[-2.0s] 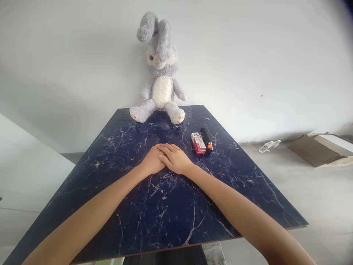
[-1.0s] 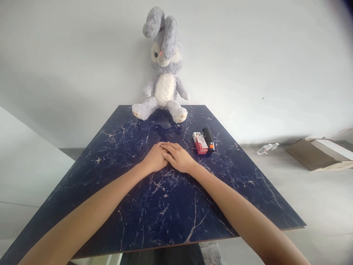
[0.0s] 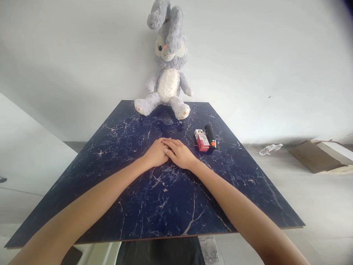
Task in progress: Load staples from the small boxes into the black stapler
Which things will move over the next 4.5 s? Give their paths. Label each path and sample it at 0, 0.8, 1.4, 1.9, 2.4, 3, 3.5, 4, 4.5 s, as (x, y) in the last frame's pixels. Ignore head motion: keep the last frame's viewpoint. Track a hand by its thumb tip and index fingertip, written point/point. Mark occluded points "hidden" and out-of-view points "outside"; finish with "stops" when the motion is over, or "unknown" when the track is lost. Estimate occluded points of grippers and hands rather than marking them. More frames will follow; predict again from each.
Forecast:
black stapler: (210, 138) (214, 143) (183, 133) (129, 135) (132, 134) (137, 134) stops
red and white staple box: (203, 141) (188, 142) (177, 143) (116, 136) (114, 136) (100, 133) (95, 133) (123, 136) (139, 151)
red and white staple box: (205, 147) (189, 148) (178, 149) hidden hidden (116, 140) stops
red and white staple box: (205, 150) (189, 151) (178, 152) hidden hidden (117, 145) stops
small white box: (199, 132) (183, 133) (172, 134) (126, 131) stops
left hand: (170, 152)/(177, 147) (173, 148)/(173, 135) (158, 146)/(160, 139) (120, 140)/(119, 132) (119, 140)/(118, 133) (107, 140)/(102, 130) (101, 136)/(99, 129) (123, 136)/(125, 131) (138, 150)/(142, 145)
right hand: (166, 151)/(161, 142) (188, 135)/(190, 123) (181, 137)/(184, 137) (140, 127)/(139, 130) (144, 128)/(141, 126) (152, 132)/(147, 130) (154, 127)/(153, 126) (156, 146)/(157, 144) (155, 146)/(154, 146)

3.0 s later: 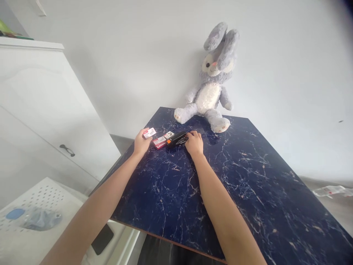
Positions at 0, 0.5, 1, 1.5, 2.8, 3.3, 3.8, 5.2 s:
red and white staple box: (149, 133) (148, 133) (172, 140) (185, 156) (188, 163) (189, 156) (187, 157) hidden
left hand: (151, 139)/(149, 130) (149, 136)/(149, 129) (170, 140)/(171, 136) (182, 156)/(184, 151) (182, 163)/(188, 157) (180, 156)/(186, 151) (183, 160)/(188, 152) (171, 148)/(169, 143)
right hand: (190, 140)/(185, 137) (194, 136)/(192, 134) (200, 155)/(198, 154) (200, 155)/(197, 154) (199, 160)/(201, 159) (202, 154)/(197, 152) (194, 158)/(190, 153) (180, 147)/(183, 133)

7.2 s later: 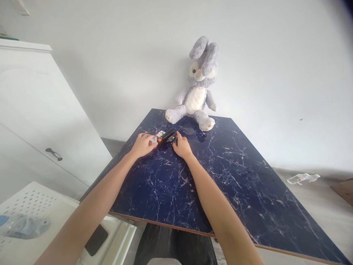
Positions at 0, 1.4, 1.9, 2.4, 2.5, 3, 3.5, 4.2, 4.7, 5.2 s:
black stapler: (168, 138) (168, 139) (167, 137) (167, 137) (167, 137) (167, 137) (167, 137) (199, 156) (198, 155) (199, 152)
red and white staple box: (153, 141) hidden (147, 139) (147, 139) (147, 139) (147, 139) (149, 134) (181, 158) (182, 156) (183, 154)
red and white staple box: hidden (146, 147) (145, 146) (145, 146) (145, 146) (145, 146) (145, 146) (168, 169) (165, 172) (167, 171)
red and white staple box: (154, 144) (154, 144) (154, 144) (154, 144) (154, 144) (154, 144) (154, 144) (180, 170) (179, 171) (182, 165)
small white box: (161, 134) (161, 134) (161, 134) (161, 134) (161, 134) (161, 134) (161, 134) (192, 159) (194, 143) (194, 143)
left hand: (156, 142)/(156, 137) (146, 134)/(149, 131) (192, 148)/(189, 152) (192, 145)/(189, 151) (192, 145)/(189, 151) (192, 144)/(191, 148) (149, 127)/(151, 128) (187, 150)/(191, 148) (178, 171)/(183, 150) (181, 172)/(179, 164)
right hand: (175, 143)/(176, 131) (175, 143)/(177, 133) (195, 149)/(195, 153) (194, 149)/(194, 154) (194, 149)/(194, 154) (195, 148)/(194, 146) (195, 148)/(193, 148) (204, 139)/(195, 143) (201, 151)/(205, 151) (203, 149)/(205, 149)

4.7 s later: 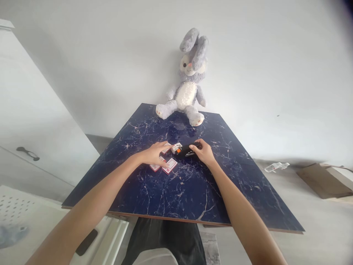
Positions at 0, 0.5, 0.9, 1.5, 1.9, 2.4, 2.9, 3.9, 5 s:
red and white staple box: (172, 151) (173, 149) (172, 150) (170, 152) (176, 151) (185, 149) (181, 147) (179, 152) (175, 146)
red and white staple box: (155, 167) (159, 166) (164, 164) stops
red and white staple box: (169, 166) (171, 160) (172, 149) (174, 169) stops
left hand: (168, 166)/(173, 145) (171, 167)/(169, 159) (173, 154)/(171, 146) (172, 157)/(173, 148) (173, 156)/(182, 144) (178, 154)/(180, 144) (174, 148)/(176, 144) (172, 148)/(177, 148) (170, 144)/(169, 144)
right hand: (190, 146)/(194, 146) (192, 144)/(194, 144) (192, 144)/(190, 143) (196, 142)/(189, 145) (191, 145)/(188, 138) (183, 147)/(185, 138) (183, 147)/(183, 139) (176, 156)/(177, 146) (181, 150)/(180, 142)

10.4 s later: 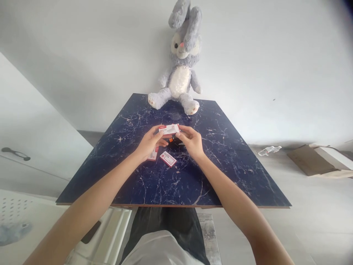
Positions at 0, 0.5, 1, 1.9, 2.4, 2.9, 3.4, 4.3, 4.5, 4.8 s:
red and white staple box: (169, 130) (174, 132) (168, 130) (167, 137) (170, 139) (164, 136) (172, 136) (157, 139) stops
red and white staple box: (153, 155) (153, 155) (153, 155) (153, 155) (153, 155) (153, 155) (153, 155) (153, 155) (158, 149) (161, 151)
red and white staple box: (168, 159) (168, 159) (168, 159) (168, 159) (168, 159) (168, 159) (168, 159) (171, 152) (172, 156) (172, 157)
left hand: (164, 131)/(165, 127) (171, 136)/(170, 130) (167, 135)/(166, 130) (165, 143)/(166, 134) (163, 138)/(168, 133) (159, 133)/(161, 130) (166, 134)/(170, 129) (154, 137)/(153, 137) (162, 148)/(153, 141) (162, 153)/(161, 143)
right hand: (177, 134)/(177, 127) (182, 128)/(180, 124) (199, 121)/(195, 119) (171, 145)/(171, 133) (177, 141)/(175, 135) (179, 139)/(178, 135) (180, 134)/(178, 133) (171, 159)/(172, 154) (169, 156)/(173, 154) (170, 150)/(168, 143)

